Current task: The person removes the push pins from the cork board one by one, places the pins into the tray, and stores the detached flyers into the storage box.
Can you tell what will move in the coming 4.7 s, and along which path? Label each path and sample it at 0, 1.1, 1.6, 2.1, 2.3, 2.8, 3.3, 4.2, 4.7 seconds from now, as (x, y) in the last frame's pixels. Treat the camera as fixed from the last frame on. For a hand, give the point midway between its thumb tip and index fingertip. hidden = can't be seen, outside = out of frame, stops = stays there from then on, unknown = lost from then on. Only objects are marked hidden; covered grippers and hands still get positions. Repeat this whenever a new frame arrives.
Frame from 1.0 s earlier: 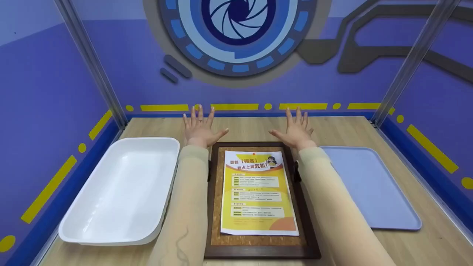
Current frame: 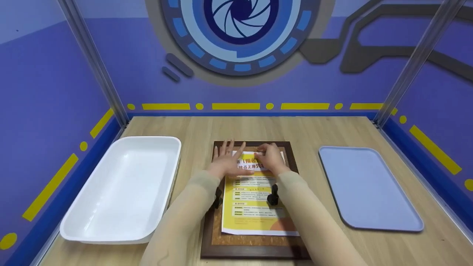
red push pin: (256, 154) (271, 150) (313, 153) (339, 172) stops
left hand: (251, 159) (251, 172) unknown
right hand: (259, 154) (273, 152) (317, 154) (342, 173) (341, 176) (338, 163) (299, 173) stops

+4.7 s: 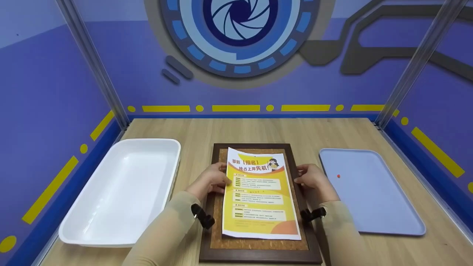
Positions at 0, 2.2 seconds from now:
yellow and white printed flyer: (259, 193) (140, 192)
left hand: (233, 176) (125, 179)

